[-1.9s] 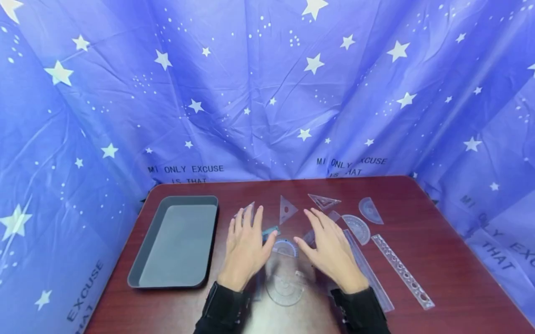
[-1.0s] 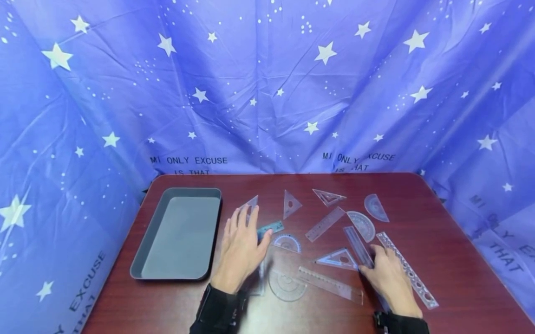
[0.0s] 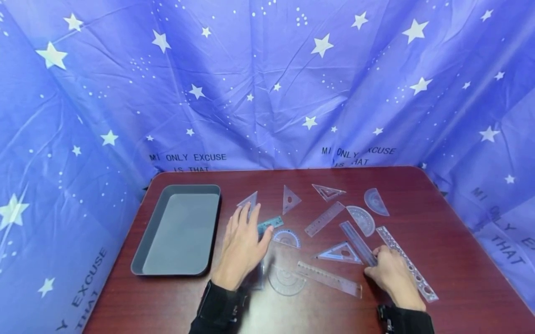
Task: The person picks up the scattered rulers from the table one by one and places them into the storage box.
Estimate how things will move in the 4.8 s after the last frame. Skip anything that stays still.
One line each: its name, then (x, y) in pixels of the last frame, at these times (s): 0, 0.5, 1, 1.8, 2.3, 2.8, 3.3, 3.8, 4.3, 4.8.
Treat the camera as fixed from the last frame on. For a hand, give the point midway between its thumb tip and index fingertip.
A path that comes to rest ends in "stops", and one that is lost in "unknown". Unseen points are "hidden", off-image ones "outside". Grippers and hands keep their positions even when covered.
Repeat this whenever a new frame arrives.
long clear bluish ruler: (368, 259) (363, 234) (309, 237) (300, 234) (274, 223) (220, 210) (185, 215) (176, 219) (172, 221) (173, 223)
left hand: (268, 216) (269, 215) (298, 224) (297, 229) (273, 214) (219, 202) (183, 211) (173, 219) (168, 215) (169, 215)
right hand: (377, 265) (368, 241) (314, 240) (305, 238) (320, 243) (353, 243) (361, 244) stops

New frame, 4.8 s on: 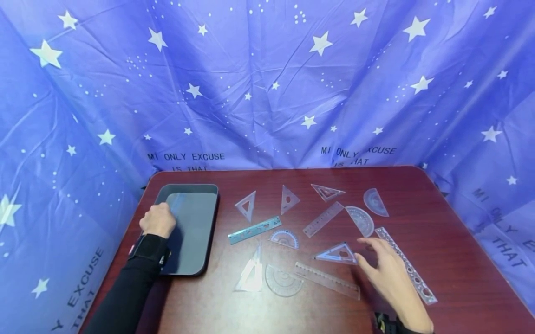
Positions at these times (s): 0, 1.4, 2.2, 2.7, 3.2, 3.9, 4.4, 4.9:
clear stencil ruler with holes: (405, 263) (405, 263) (404, 261) (403, 261) (399, 259) (330, 244) (302, 253) (299, 253)
left hand: (166, 215) (246, 229) (249, 236) (251, 236) (254, 231) (284, 231) (301, 241) (298, 242)
right hand: (362, 248) (359, 250) (402, 255) (403, 257) (397, 254) (331, 236) (304, 246) (301, 248)

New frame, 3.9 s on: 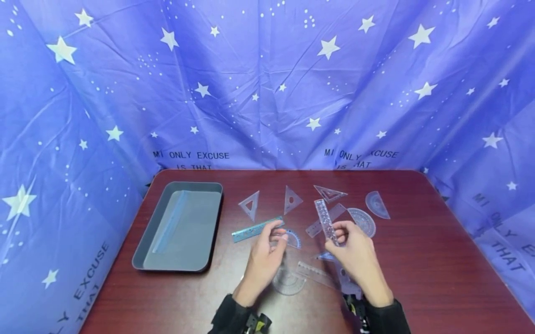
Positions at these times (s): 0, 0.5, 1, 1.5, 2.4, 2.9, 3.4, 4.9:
clear stencil ruler with holes: (334, 243) (307, 252) (304, 252) (281, 242) (196, 221) (189, 221) stops
left hand: (289, 230) (305, 240) (302, 241) (280, 226) (200, 207) (191, 209) (187, 214) (220, 209)
right hand: (335, 236) (308, 245) (306, 247) (318, 240) (354, 249) (360, 251) (364, 252) (330, 222)

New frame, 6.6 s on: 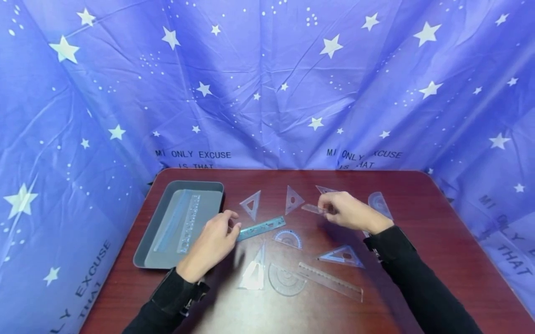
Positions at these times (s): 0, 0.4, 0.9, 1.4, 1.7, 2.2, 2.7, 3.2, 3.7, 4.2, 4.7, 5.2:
short clear ruler: (325, 213) (316, 227) (289, 251) (282, 256) (282, 256) (247, 235) (201, 216) (198, 223) (199, 225) (201, 222) (201, 222) hidden
left hand: (243, 223) (258, 223) (281, 229) (286, 240) (285, 240) (250, 218) (207, 196) (205, 212) (208, 214) (207, 213) (208, 214) (212, 202)
right hand: (329, 215) (315, 225) (290, 252) (285, 257) (286, 255) (301, 250) (329, 257) (339, 260) (341, 261) (345, 260) (344, 260) (341, 259)

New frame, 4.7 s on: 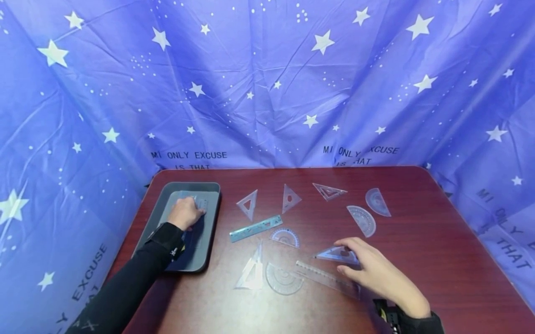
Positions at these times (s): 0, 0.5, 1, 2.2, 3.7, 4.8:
teal ruler: (256, 228) (256, 228) (256, 228) (254, 228) (255, 225) (275, 208)
left hand: (203, 214) (207, 203) (216, 212) (232, 236) (234, 240) (237, 238)
right hand: (340, 258) (336, 257) (302, 225) (265, 230) (263, 226) (280, 204)

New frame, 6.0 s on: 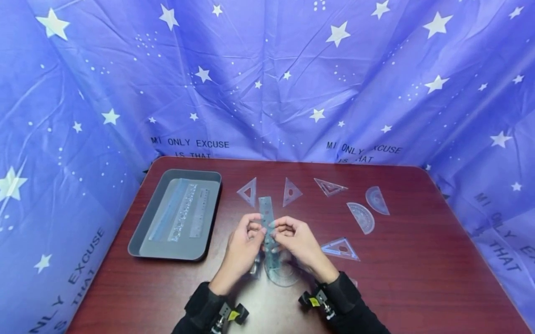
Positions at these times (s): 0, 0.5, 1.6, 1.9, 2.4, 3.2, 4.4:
teal ruler: (269, 233) (252, 227) (191, 215) (187, 214) (186, 214) hidden (186, 215)
left hand: (268, 225) (252, 215) (193, 206) (189, 208) (190, 208) (212, 190) (242, 219)
right hand: (275, 232) (287, 233) (327, 260) (326, 260) (324, 261) (322, 268) (329, 275)

